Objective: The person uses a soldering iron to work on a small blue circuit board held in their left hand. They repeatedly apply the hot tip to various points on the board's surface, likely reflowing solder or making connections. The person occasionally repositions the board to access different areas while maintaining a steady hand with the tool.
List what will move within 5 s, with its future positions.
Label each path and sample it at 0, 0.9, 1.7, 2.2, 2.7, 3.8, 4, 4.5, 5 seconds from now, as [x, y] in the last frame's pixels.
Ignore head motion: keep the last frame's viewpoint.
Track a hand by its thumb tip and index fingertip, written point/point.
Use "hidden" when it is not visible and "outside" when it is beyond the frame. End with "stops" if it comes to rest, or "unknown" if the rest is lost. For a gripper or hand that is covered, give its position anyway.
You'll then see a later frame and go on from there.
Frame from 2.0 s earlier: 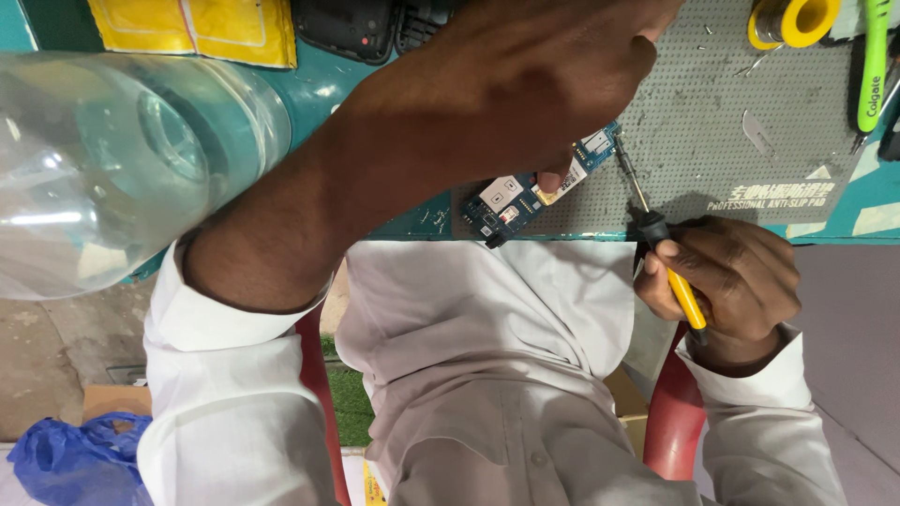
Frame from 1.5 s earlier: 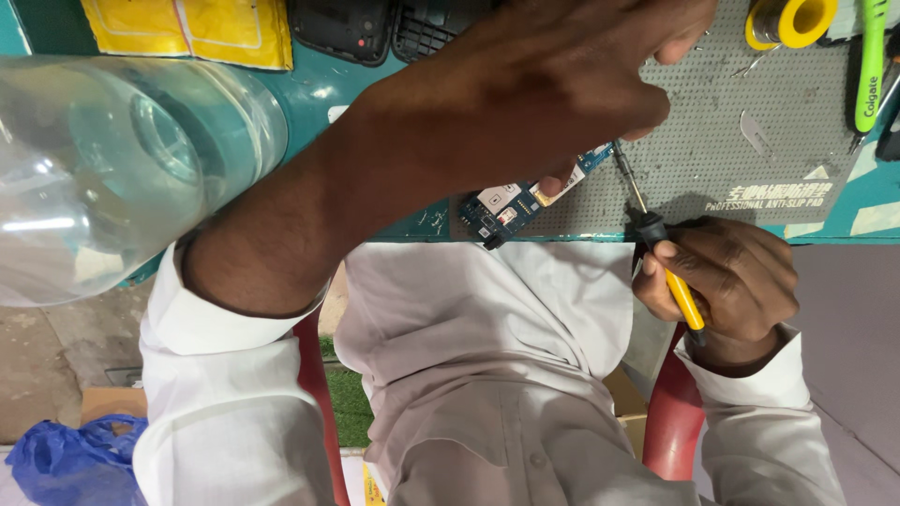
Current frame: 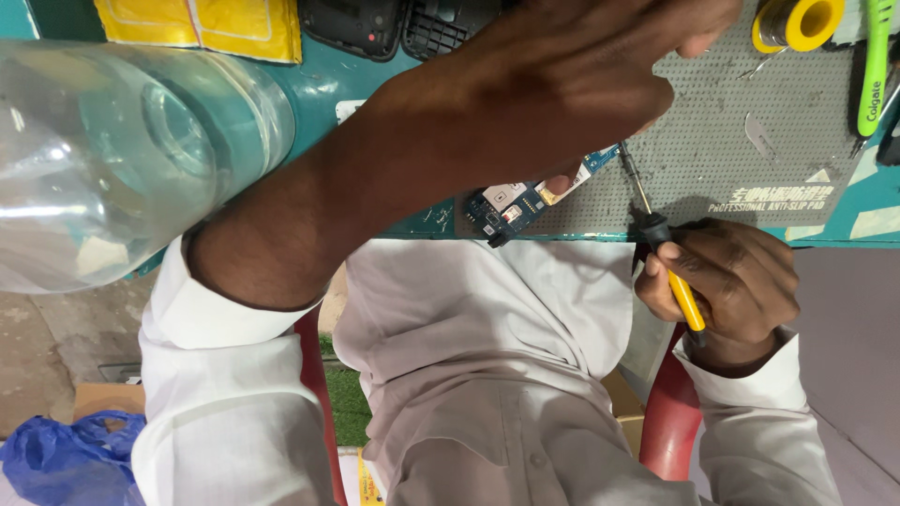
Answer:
left hand: [553, 149]/[575, 128] [579, 159]/[584, 133] [557, 155]/[577, 129] [555, 163]/[566, 139] [547, 159]/[578, 132] [549, 153]/[565, 136] [544, 156]/[558, 137] [539, 150]/[563, 131] [540, 153]/[565, 132]

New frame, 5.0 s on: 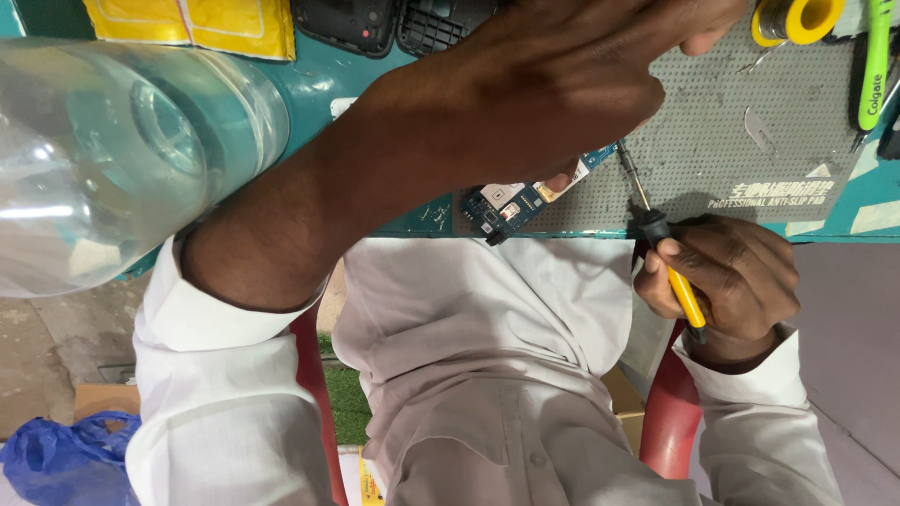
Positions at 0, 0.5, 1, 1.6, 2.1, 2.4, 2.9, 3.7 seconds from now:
yellow-handled soldering iron: [658, 232] [658, 231] [658, 232] [653, 235] [654, 236] [661, 242] [702, 238] [646, 268]
small blue circuit board: [541, 183] [541, 183] [541, 183] [540, 186] [542, 183] [545, 182] [558, 179] [558, 215]
left hand: [538, 147]/[564, 125] [542, 149]/[564, 129] [554, 124]/[578, 116] [549, 159]/[571, 131] [566, 172]/[591, 131] [570, 164]/[593, 116] [587, 167]/[611, 104] [747, 161]/[781, 146]
right hand: [651, 239]/[672, 243] [652, 238]/[671, 241] [652, 239]/[671, 243] [650, 243]/[668, 245] [650, 244]/[669, 246] [663, 256]/[683, 257] [689, 254]/[717, 262] [645, 270]/[660, 280]

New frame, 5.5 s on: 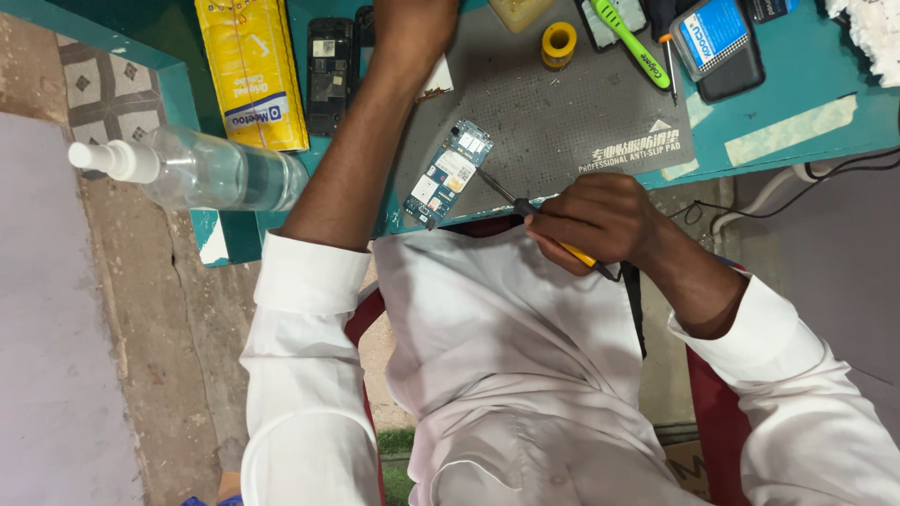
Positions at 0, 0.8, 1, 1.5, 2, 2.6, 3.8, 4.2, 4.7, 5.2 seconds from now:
yellow-handled soldering iron: [530, 211] [527, 209] [529, 211] [529, 210] [525, 213] [527, 226] [524, 228] [524, 228] [524, 228] [530, 224]
black tweezers: hidden hidden hidden hidden [419, 143] [449, 168] stops
right hand: [518, 217]/[524, 217] [529, 219]/[535, 218] [524, 222]/[531, 220] [531, 219]/[536, 219] [528, 221]/[533, 221] [528, 234]/[535, 234] [528, 238]/[531, 236] [526, 235]/[530, 235] [526, 236]/[532, 236] [532, 232]/[537, 232]

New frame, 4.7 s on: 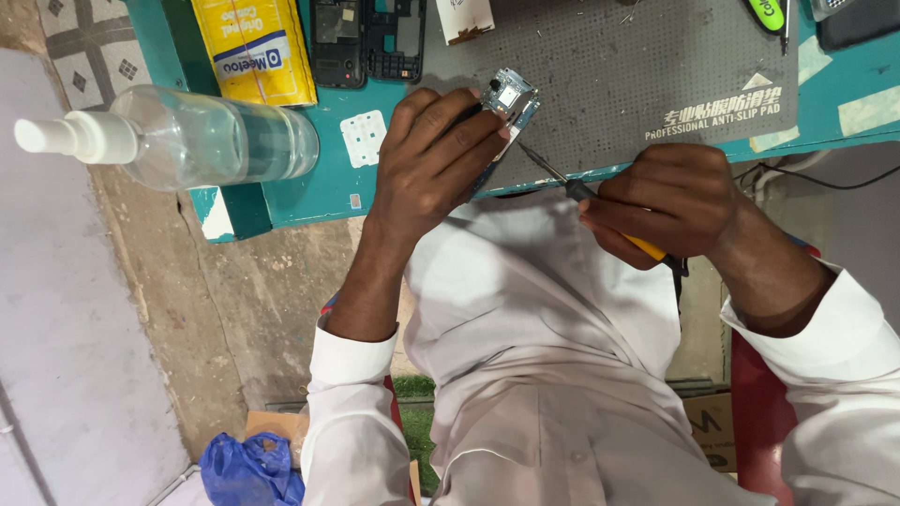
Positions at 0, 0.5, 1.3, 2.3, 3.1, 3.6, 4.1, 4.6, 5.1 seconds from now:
yellow-handled soldering iron: [585, 195] [594, 192] [591, 168] stops
right hand: [585, 204]/[595, 206] [595, 200]/[603, 202] [599, 183]/[600, 176] [595, 181]/[597, 175] [592, 180]/[594, 177] [589, 179]/[593, 175] [588, 181]/[591, 176] [588, 182]/[593, 178] [592, 183]/[598, 179]

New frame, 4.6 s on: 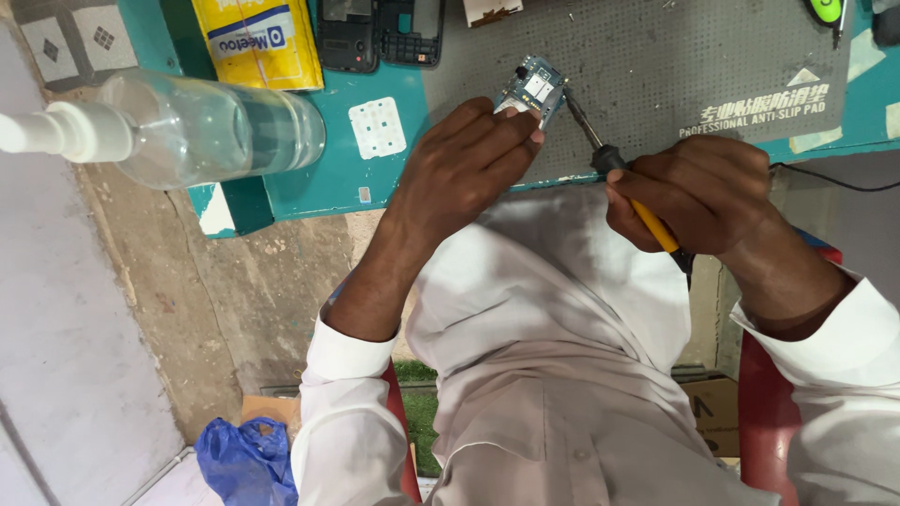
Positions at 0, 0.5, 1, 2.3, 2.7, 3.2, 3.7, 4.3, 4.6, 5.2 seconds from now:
small blue circuit board: [523, 111] [524, 110] [528, 112] [524, 132] [525, 130] [523, 124] stops
left hand: [527, 146]/[533, 139] [534, 141]/[535, 140] [542, 136]/[527, 146] [517, 123]/[510, 125] [520, 132]/[517, 126] [531, 137]/[529, 129] [527, 142]/[533, 128] [530, 140]/[532, 133] stops
right hand: [616, 181]/[624, 178] [622, 183]/[630, 180] [629, 182]/[626, 181] [624, 189]/[625, 186] [627, 189]/[629, 188] [630, 190]/[637, 191] stops

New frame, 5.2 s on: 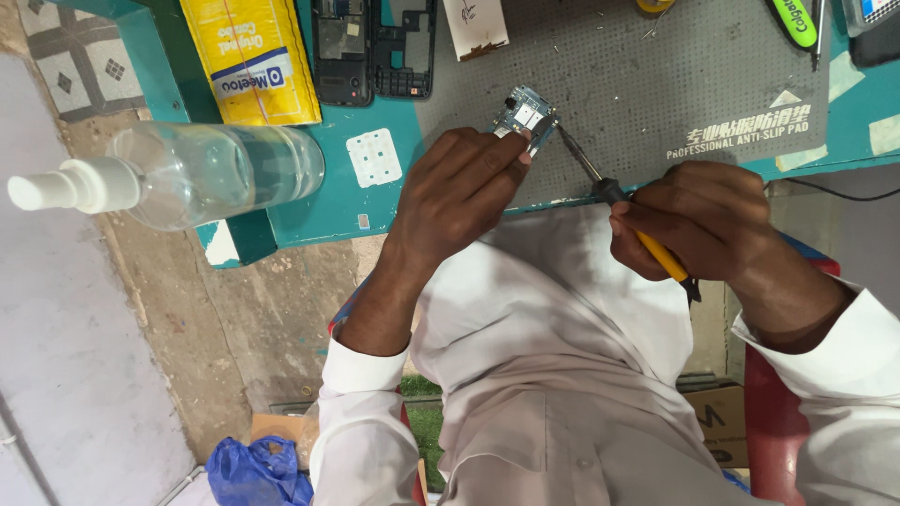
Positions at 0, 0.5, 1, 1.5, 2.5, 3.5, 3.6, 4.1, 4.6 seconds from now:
small blue circuit board: [513, 145] [514, 160] [510, 161] [501, 146] [488, 152] [497, 159] stops
black tweezers: [529, 139] [513, 123] outside outside hidden hidden hidden hidden hidden
left hand: [519, 166]/[519, 162] [508, 144]/[507, 140] outside [518, 108]/[512, 86] [509, 132]/[492, 114] [511, 147]/[508, 118] [516, 143]/[510, 116] stops
right hand: [620, 210]/[628, 212] [620, 212]/[632, 215] [634, 208]/[643, 211] [631, 200]/[635, 191] [634, 210]/[628, 193] [626, 204]/[625, 190] stops

